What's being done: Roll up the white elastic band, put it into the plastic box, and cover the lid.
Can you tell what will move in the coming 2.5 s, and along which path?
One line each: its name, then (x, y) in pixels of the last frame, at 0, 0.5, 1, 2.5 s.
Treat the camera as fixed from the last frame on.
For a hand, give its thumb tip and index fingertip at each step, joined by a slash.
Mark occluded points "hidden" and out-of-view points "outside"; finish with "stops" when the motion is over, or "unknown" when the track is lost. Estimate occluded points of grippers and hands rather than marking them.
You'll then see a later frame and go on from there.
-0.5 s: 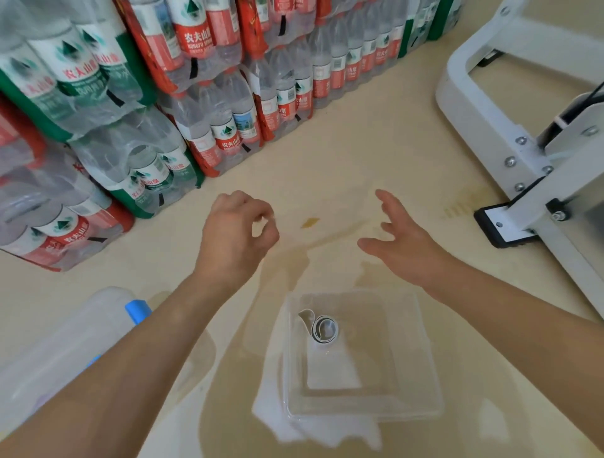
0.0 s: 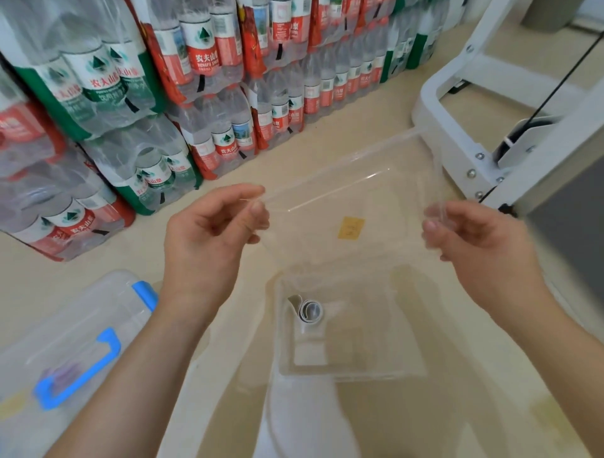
clear plastic lid with yellow sticker: (351, 210) (338, 320) (340, 324) (341, 327)
left hand: (262, 201)/(259, 184) (280, 313)/(283, 294) (281, 322)/(278, 299) (280, 281)/(285, 284)
right hand: (426, 221)/(424, 210) (396, 324)/(393, 306) (399, 331)/(397, 314) (378, 272)/(376, 281)

